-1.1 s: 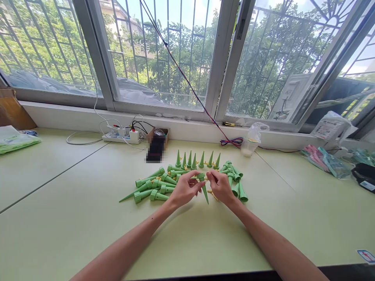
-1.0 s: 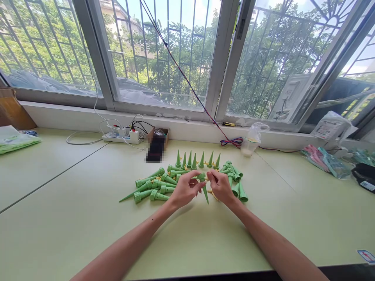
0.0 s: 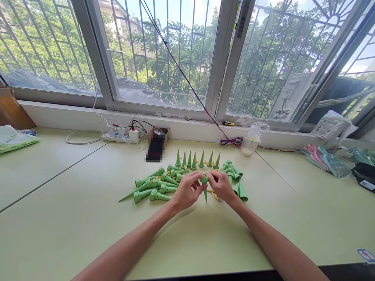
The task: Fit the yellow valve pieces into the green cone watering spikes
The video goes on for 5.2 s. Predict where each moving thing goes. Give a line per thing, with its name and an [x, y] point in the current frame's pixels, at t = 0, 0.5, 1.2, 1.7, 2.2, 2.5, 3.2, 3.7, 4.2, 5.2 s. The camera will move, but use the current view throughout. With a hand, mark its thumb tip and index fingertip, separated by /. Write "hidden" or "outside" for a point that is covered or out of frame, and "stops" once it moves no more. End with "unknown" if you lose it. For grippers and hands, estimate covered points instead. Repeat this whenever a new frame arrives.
green cone watering spike: [205, 187] [202, 183] [202, 185] [202, 184] [200, 179] [201, 179] [203, 184] [207, 185] [207, 189] [204, 185]
left hand: [207, 185]/[207, 182] [205, 176]/[200, 176] [205, 178]/[200, 177] [205, 180]/[202, 178] [202, 180]/[203, 180] [202, 180]/[203, 179] [205, 175]/[200, 176] [205, 178]/[203, 178] [209, 183]/[206, 179] [205, 176]/[202, 178]
right hand: [207, 173]/[216, 183] [205, 174]/[203, 176] [205, 174]/[208, 183] [206, 174]/[210, 184] [206, 174]/[212, 184] [206, 173]/[212, 184] [206, 173]/[204, 176] [208, 172]/[211, 183] [208, 171]/[215, 184] [207, 172]/[209, 183]

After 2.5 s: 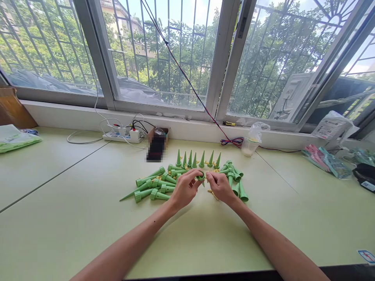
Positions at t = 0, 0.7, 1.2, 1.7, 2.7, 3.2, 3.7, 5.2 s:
green cone watering spike: [202, 179] [203, 184] [207, 185] [207, 188] [204, 185] [204, 181] [206, 186] [202, 183]
left hand: [202, 180]/[203, 179] [205, 175]/[200, 176] [206, 178]/[203, 178] [209, 183]/[206, 179] [206, 176]/[203, 178] [202, 172]/[201, 178] [206, 179]/[203, 178] [205, 175]/[199, 176]
right hand: [207, 173]/[212, 184] [206, 173]/[204, 176] [208, 172]/[211, 183] [208, 171]/[215, 184] [207, 172]/[210, 183] [207, 173]/[209, 182] [207, 173]/[211, 183] [207, 172]/[207, 178]

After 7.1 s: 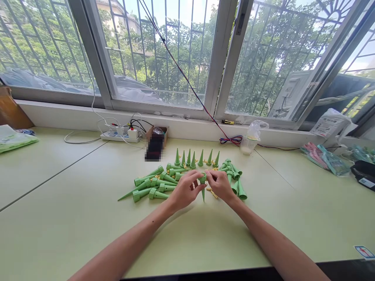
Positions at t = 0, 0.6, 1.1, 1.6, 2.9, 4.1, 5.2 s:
small yellow valve piece: [206, 182] [204, 176] [202, 174] [203, 176] [202, 175] hidden [203, 175]
left hand: [206, 185]/[206, 181] [206, 179]/[201, 177] [199, 170]/[196, 173] [203, 174]/[199, 174] [204, 175]/[198, 174] [206, 184]/[207, 180] [203, 176]/[199, 173]
right hand: [206, 171]/[215, 182] [205, 170]/[205, 177] [202, 174]/[202, 180] [204, 174]/[206, 183] [204, 172]/[204, 176] [207, 171]/[217, 182] [205, 172]/[208, 181]

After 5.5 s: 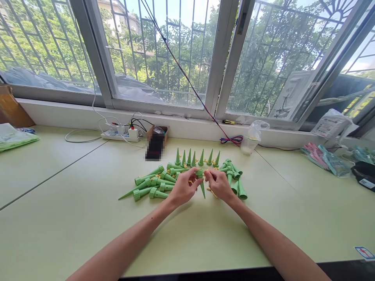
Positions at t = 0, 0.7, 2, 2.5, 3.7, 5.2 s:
left hand: [205, 180]/[203, 176] [204, 180]/[206, 175] [208, 180]/[203, 177] [206, 184]/[208, 180] [202, 174]/[196, 173] [205, 179]/[203, 175]

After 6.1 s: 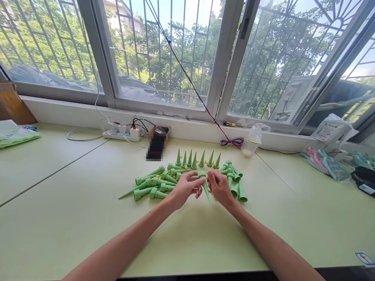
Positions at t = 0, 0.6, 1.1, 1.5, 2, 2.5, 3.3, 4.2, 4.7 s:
green cone watering spike: [206, 187] [205, 187] [204, 186] [205, 183] [203, 182] [203, 182] [203, 183] [197, 187] [197, 188]
small yellow valve piece: [207, 180] [207, 179] [208, 182] [207, 179] [205, 174] [205, 175] [204, 177] [202, 186] [202, 186]
left hand: [208, 179]/[203, 179] [209, 180]/[204, 178] [206, 184]/[207, 182] [206, 187]/[209, 186] [203, 174]/[200, 174] [204, 175]/[200, 174] [205, 176]/[201, 174] [205, 178]/[202, 178] [204, 179]/[202, 180]
right hand: [208, 172]/[211, 184] [208, 172]/[213, 185] [207, 171]/[212, 187] [205, 173]/[213, 187] [208, 171]/[209, 182] [207, 173]/[208, 182] [205, 173]/[209, 183] [202, 176]/[209, 186] [201, 178]/[208, 187]

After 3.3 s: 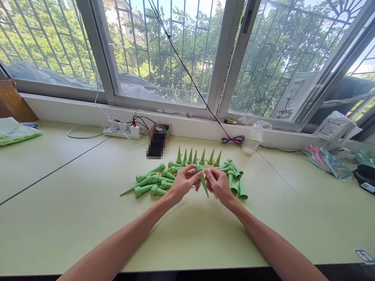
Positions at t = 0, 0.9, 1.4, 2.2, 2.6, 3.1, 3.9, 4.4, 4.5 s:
green cone watering spike: [203, 180] [197, 185] [197, 185] [197, 183] [198, 188] stops
small yellow valve piece: [204, 175] [203, 183] [202, 184] [202, 182] [203, 183] [202, 187] stops
left hand: [205, 173]/[201, 172] [205, 176]/[202, 176] [204, 177]/[202, 178] [204, 174]/[201, 175] [201, 179]/[200, 177] [200, 181]/[199, 177] [190, 179]/[193, 183] [190, 178]/[190, 182] [190, 178]/[189, 182]
right hand: [205, 170]/[209, 180] [202, 174]/[209, 184] [201, 176]/[208, 184] [201, 174]/[207, 183] [213, 164]/[213, 176] [211, 166]/[212, 176] stops

